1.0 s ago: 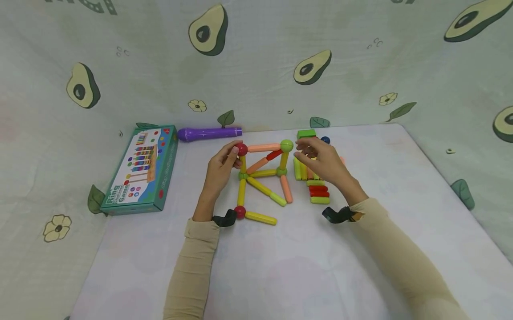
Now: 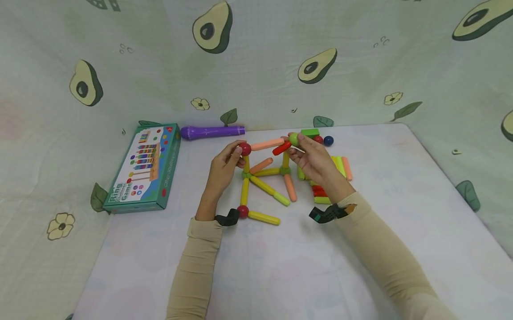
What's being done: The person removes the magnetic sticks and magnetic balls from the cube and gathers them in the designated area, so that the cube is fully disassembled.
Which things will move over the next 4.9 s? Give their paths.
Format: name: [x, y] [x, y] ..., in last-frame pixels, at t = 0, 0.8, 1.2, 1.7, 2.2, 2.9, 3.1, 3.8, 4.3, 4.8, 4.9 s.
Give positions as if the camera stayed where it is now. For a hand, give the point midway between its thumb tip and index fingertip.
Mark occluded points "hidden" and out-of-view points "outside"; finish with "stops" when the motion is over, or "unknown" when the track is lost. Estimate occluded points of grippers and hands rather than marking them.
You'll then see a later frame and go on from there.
green magnetic ball: [294, 139] [327, 163] [347, 190] [343, 209] [343, 207] [350, 180] [354, 162] [343, 140] stops
short red magnetic stick: [281, 148] [313, 153] [327, 182] [323, 204] stops
right hand: [295, 134] [324, 156] [330, 185] [331, 210] [334, 208] [351, 181] [352, 163] [346, 138] [344, 137] [307, 169] [294, 178]

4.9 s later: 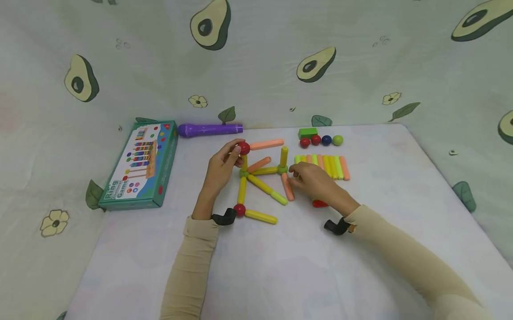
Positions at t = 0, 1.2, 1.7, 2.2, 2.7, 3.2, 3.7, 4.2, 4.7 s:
long pink magnetic stick: [287, 187] [338, 161] [352, 167] stops
long yellow magnetic stick: [284, 157] [284, 157] [284, 157] [284, 157] [284, 157] [285, 160] [301, 158] [330, 156] [355, 157]
right hand: [292, 177] [340, 157] [356, 162] [348, 163] [293, 165] [285, 167] [304, 165] [336, 163] [360, 162]

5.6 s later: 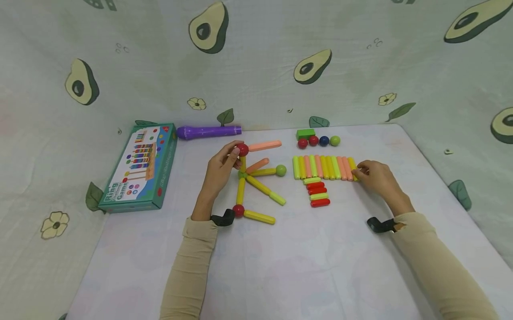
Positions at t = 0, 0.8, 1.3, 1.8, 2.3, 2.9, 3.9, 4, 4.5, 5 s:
long pink magnetic stick: [265, 146] [265, 146] [267, 152] [288, 156] [332, 156] [365, 163] [359, 169] stops
red magnetic ball: [242, 149] [242, 150] [243, 151] [242, 150] [242, 151] [243, 151] [242, 152] [243, 152] [248, 144] [310, 135]
left hand: [241, 146] [240, 146] [242, 146] [240, 146] [241, 147] [241, 147] [244, 152] [245, 153] stops
right hand: [361, 170] [286, 145] [277, 155] [299, 157] [344, 159] [374, 167] [274, 156] [262, 153] [248, 146] [311, 134]

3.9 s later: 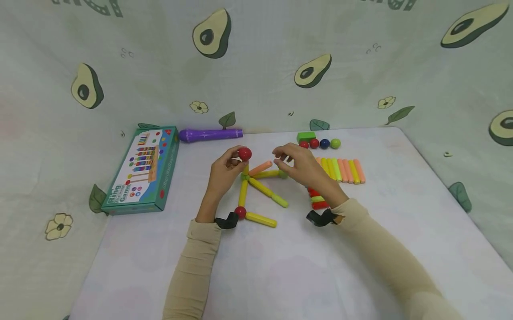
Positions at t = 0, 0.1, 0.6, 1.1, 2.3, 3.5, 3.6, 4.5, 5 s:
red magnetic ball: [244, 154] [245, 154] [250, 146] [311, 137] [345, 143] stops
green magnetic ball: [282, 173] [282, 173] [282, 173] [282, 173] [282, 173] [282, 174] [285, 172] [343, 140] [361, 140]
right hand: [276, 158] [263, 156] [249, 148] [312, 137] [349, 140] [278, 175] [280, 172] [345, 140] [365, 138]

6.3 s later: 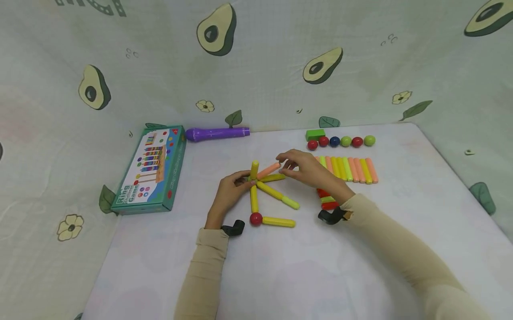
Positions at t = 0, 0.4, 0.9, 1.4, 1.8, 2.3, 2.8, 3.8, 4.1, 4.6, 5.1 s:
long pink magnetic stick: [269, 170] [269, 172] [321, 151] [382, 157] [383, 169] [380, 169] stops
long yellow magnetic stick: [254, 170] [255, 173] [254, 170] [254, 170] [254, 170] [254, 170] [254, 170] [282, 148] [303, 157] [294, 168] [291, 169]
right hand: [281, 167] [279, 167] [335, 152] [395, 159] [393, 173] [355, 169] [274, 165] [291, 146] [307, 157] [301, 177] [287, 178]

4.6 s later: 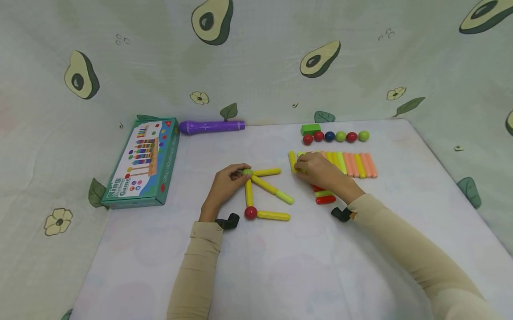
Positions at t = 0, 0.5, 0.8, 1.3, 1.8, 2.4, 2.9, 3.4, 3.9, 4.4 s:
long yellow magnetic stick: [267, 172] [267, 172] [267, 174] [267, 174] [280, 171] [299, 157] [289, 162] stops
short lime magnetic stick: [285, 197] [285, 197] [283, 200] [281, 205] [280, 203] [280, 203] [280, 203] [281, 202] [301, 195] [326, 204]
right hand: [297, 172] [283, 172] [277, 174] [278, 175] [292, 171] [301, 157] [288, 168] [279, 206] [302, 200] [329, 209]

